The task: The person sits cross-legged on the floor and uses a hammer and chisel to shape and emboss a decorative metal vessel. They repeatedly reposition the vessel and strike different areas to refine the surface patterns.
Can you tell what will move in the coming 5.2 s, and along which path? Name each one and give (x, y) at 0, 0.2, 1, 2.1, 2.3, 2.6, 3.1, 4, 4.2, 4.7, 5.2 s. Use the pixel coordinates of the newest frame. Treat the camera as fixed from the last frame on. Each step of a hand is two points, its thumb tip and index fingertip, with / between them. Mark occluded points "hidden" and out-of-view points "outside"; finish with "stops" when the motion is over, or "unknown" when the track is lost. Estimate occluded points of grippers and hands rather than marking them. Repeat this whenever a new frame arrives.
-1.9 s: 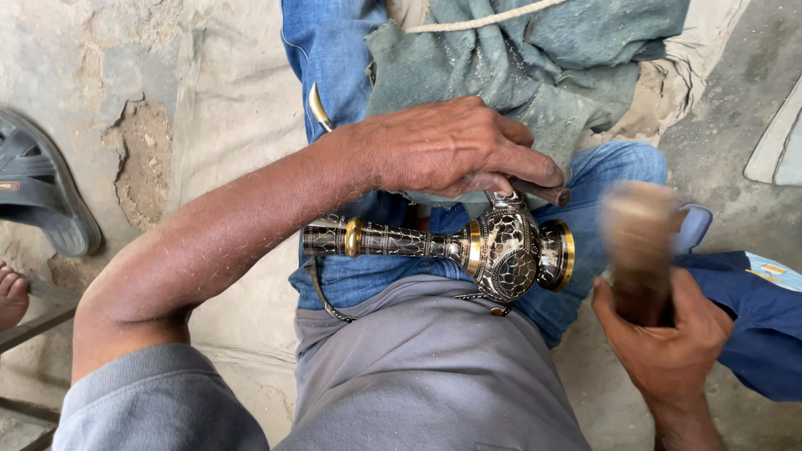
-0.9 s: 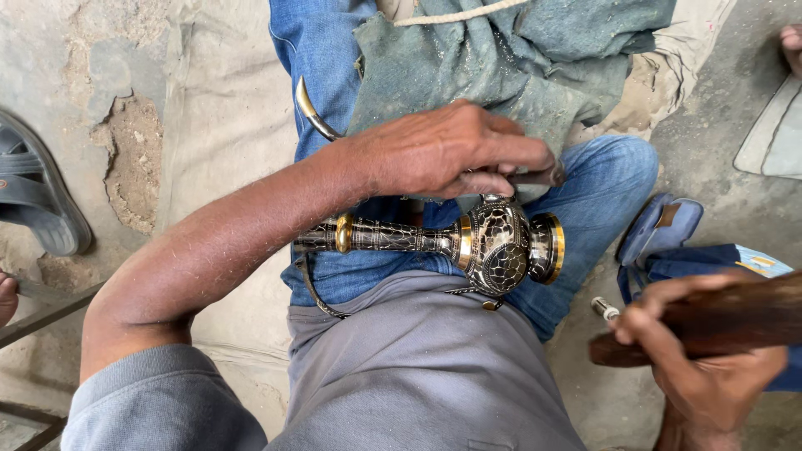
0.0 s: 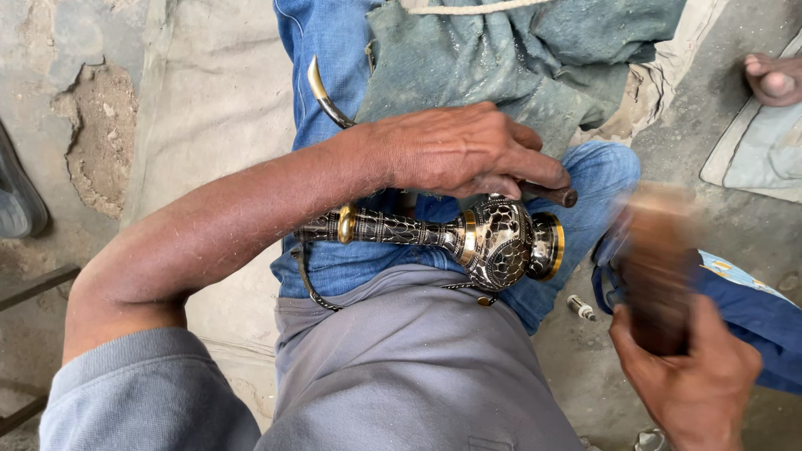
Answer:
wooden mallet stick: (659, 273) (667, 277) (685, 293) (710, 304) (725, 264) (692, 212) (619, 203) (612, 177) (630, 188) (635, 247) hidden
small metal chisel: (546, 192) (546, 194) (548, 199) (551, 162) (546, 168) (546, 168) (544, 179) (555, 182) (553, 181) (559, 208) (255, 197)
left hand: (523, 204)/(565, 178) (517, 206)/(563, 184) (521, 205)/(573, 192) (532, 191)/(558, 156) (529, 193)/(553, 152) (530, 191)/(556, 152) (532, 198)/(564, 162) (532, 205)/(578, 167) (535, 205)/(574, 168) (550, 205)/(593, 177) (266, 191)/(270, 179)
right hand: (615, 310)/(651, 296) (608, 310)/(641, 302) (591, 301)/(623, 304) (633, 309)/(689, 285) (645, 286)/(677, 283) (685, 262)/(716, 247) (661, 248)/(683, 232) (630, 223)/(664, 206) (622, 243)/(658, 222) (626, 279)/(660, 265) (579, 243)/(593, 234)

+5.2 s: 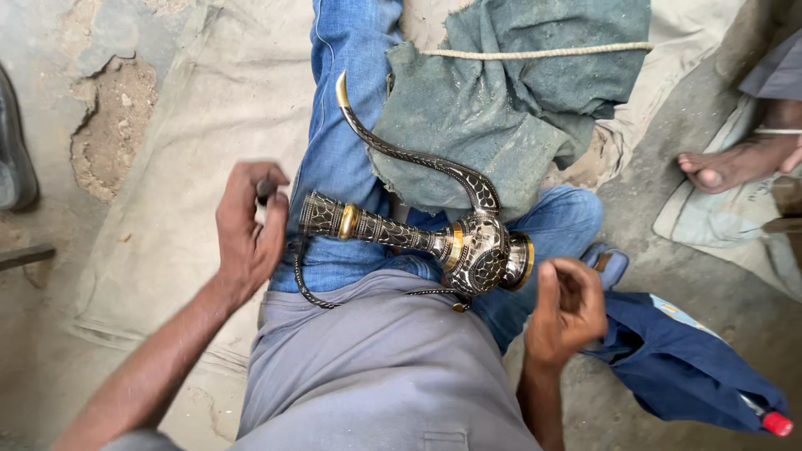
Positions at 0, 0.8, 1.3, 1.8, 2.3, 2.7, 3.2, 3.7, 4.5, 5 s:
engraved black and gold metal ewer: (441, 243) (484, 236) (553, 152) (530, 142) (530, 143) (611, 198) (605, 292) (551, 280) (553, 283) (580, 283)
small metal chisel: (264, 193) (350, 199) outside (516, 17) (434, 64) hidden hidden hidden hidden hidden
grey-green cloth: (501, 100) (501, 100) (501, 100) (501, 100) (501, 100) (526, 79) (553, 97) (572, 114) (514, 143) (578, 84)
left hand: (276, 190)/(281, 179) (398, 197)/(381, 176) (675, 13)/outside unknown
right hand: (547, 269)/(560, 262) (571, 258)/(553, 242) (522, 258)/(539, 228) (558, 152)/(577, 117) (545, 124)/(579, 73) (646, 185)/(720, 148) (632, 292)/(676, 271) (569, 276)/(585, 270) (567, 279)/(588, 273) (602, 278)/(628, 261)

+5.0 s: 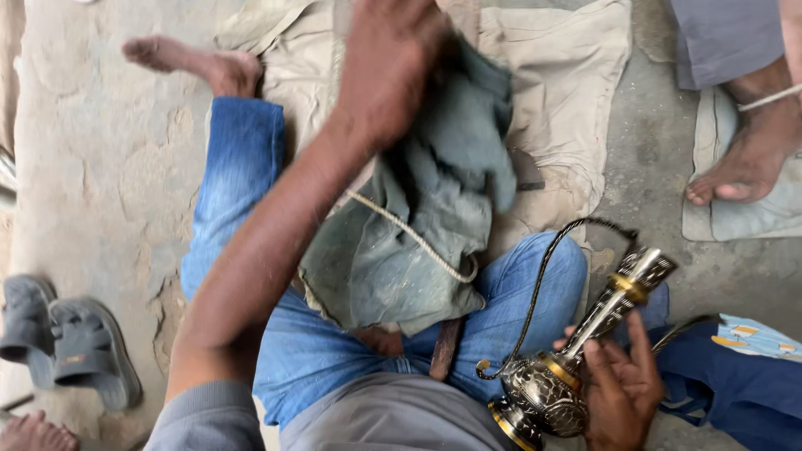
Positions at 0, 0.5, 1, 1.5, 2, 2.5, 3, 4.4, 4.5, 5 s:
engraved black and gold metal ewer: (574, 353) (613, 258) (473, 140) (475, 100) (489, 102) (432, 167) (400, 193) (402, 175) stops
wooden mallet stick: (445, 351) (445, 351) (445, 351) (445, 351) (445, 351) (445, 351) (445, 351) (494, 279) (498, 285) (632, 349)
small metal chisel: hidden hidden hidden hidden hidden hidden hidden hidden (271, 104) (513, 206)
grey-green cloth: (414, 207) (399, 189) (387, 175) (381, 173) (405, 166) stops
white rope loop: (416, 236) (416, 236) (416, 236) (416, 236) (352, 199) (364, 267) (366, 254) (413, 255) stops
right hand: (594, 341)/(628, 306) (679, 232)/outside (503, 112)/outside (475, 68)/outside (521, 70)/outside (426, 150)/(448, 94) (458, 258)/(452, 232) (486, 225)/(516, 205) (513, 235)/(535, 214) (646, 351)/(679, 320)

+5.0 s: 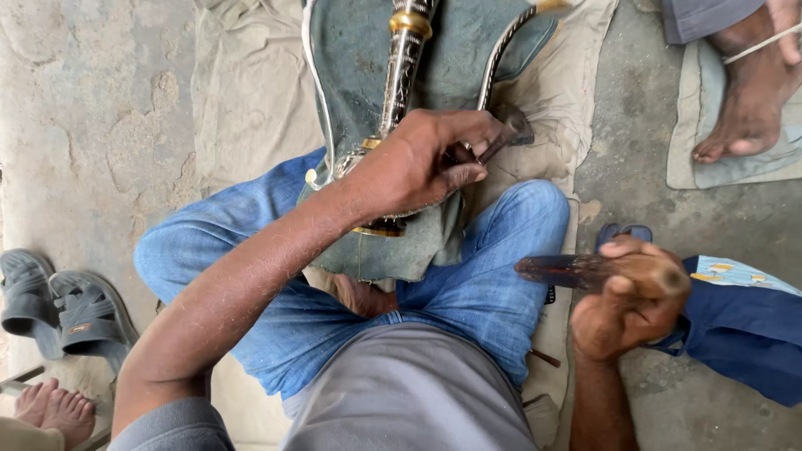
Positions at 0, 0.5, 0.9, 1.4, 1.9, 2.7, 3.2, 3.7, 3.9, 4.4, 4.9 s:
wooden mallet stick: (604, 273) (638, 179) (636, 169) (593, 168) (599, 166) (593, 217) (579, 187) (641, 169) (619, 184) (473, 278) hidden
small metal chisel: (496, 143) (508, 109) (503, 115) (510, 120) (511, 129) (497, 131) (487, 129) (487, 128) (489, 130) (321, 120) (297, 129)
white rope loop: (405, 209) (405, 209) (405, 209) (405, 209) (405, 209) (405, 209) (405, 209) (405, 209) (405, 209) (405, 209) (402, 186)
left hand: (485, 172)/(499, 132) (488, 137)/(511, 95) (488, 140)/(506, 103) (490, 141)/(517, 106) (492, 154)/(523, 113) (481, 146)/(509, 115) (469, 153)/(495, 111) (468, 150)/(499, 108) (470, 152)/(500, 105) (334, 114)/(335, 100) (336, 88)/(327, 122)
right hand: (616, 272)/(646, 244) (578, 224)/(601, 186) (593, 222)/(625, 170) (586, 220)/(614, 161) (593, 219)/(610, 180) (567, 234)/(581, 207) (577, 240)/(606, 185) (596, 211)/(622, 176) (576, 230)/(602, 198) (477, 273)/(487, 245) (431, 110)/(460, 96)

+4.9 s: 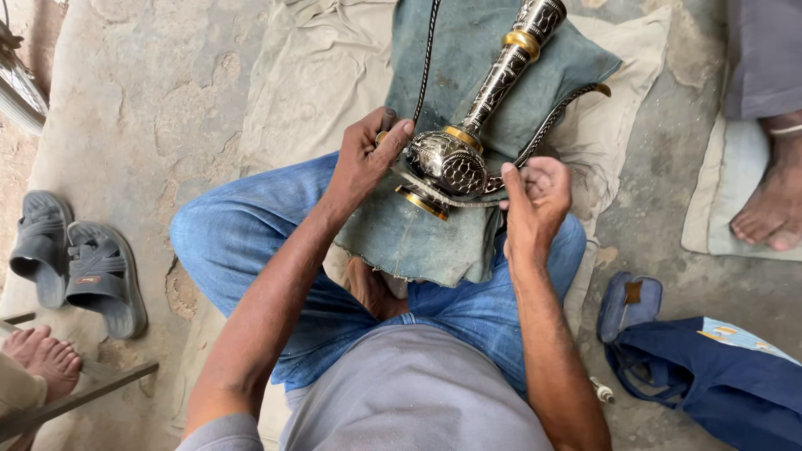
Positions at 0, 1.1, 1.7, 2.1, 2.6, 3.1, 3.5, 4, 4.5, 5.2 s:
engraved black and gold metal ewer: (469, 130) (460, 156) (436, 203) stops
wooden mallet stick: hidden hidden hidden hidden (545, 245) (484, 298) (519, 297) (633, 282) (631, 295) (631, 261)
small metal chisel: (383, 128) (379, 166) (388, 135) hidden hidden hidden hidden (423, 220) (435, 233) (437, 248)
white rope loop: (449, 200) (441, 199) (469, 150) (444, 196) stops
left hand: (431, 98)/(411, 126) (439, 169)/(419, 122) (432, 124)/(419, 97) (336, 150)/(345, 142) (378, 180)/(399, 187) (372, 216)/(389, 215) (315, 214)/(319, 195) (418, 255)/(431, 211) (422, 257)/(444, 217) (421, 268)/(448, 234)
right hand: (506, 135)/(530, 128) (525, 165)/(535, 134) (501, 216)/(506, 192) (483, 219)/(498, 207) (573, 181)/(542, 172) (487, 247)/(477, 236) (501, 283)/(511, 268) (555, 330)/(583, 303) (545, 353)/(564, 323) (622, 298)/(650, 269)

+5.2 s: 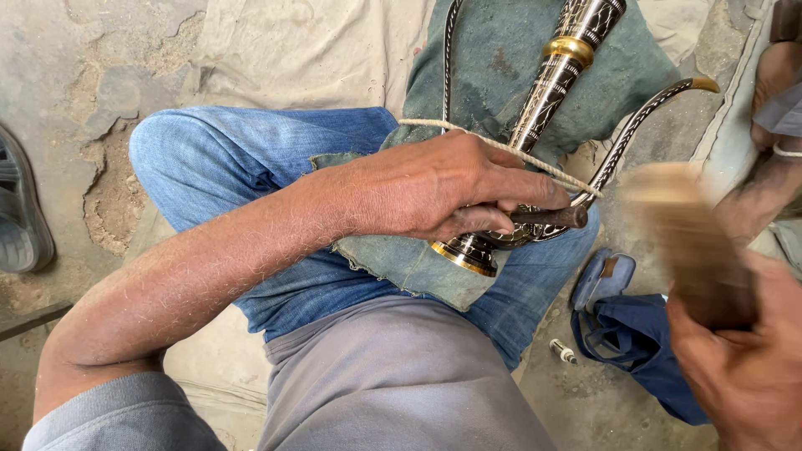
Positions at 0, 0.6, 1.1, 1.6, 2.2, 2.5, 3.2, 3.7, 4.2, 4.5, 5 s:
wooden mallet stick: (695, 251) (738, 281) (667, 258) (736, 280) (734, 276) (710, 261) (735, 262) (662, 264) (682, 342) (688, 267) (609, 162)
small metal chisel: (546, 217) (548, 221) (550, 221) (552, 218) (553, 221) (555, 220) (548, 219) (538, 217) (542, 155) (519, 146) (524, 176)
left hand: (519, 237)/(565, 201) (512, 238)/(568, 205) (518, 237)/(576, 203) (520, 235)/(585, 206) (511, 236)/(578, 205) (516, 234)/(582, 202) (512, 231)/(567, 204) (510, 234)/(569, 201) (523, 192)/(550, 137) (503, 194)/(522, 139) (509, 206)/(541, 152)
right hand: (682, 287)/(710, 261) (663, 283)/(687, 244) (653, 287)/(680, 255) (660, 286)/(694, 273) (671, 286)/(692, 279) (664, 282)/(691, 273) (664, 289)/(703, 267) (659, 296)/(686, 256) (608, 297)/(679, 288) (575, 267)/(606, 252) (673, 225)/(694, 191)

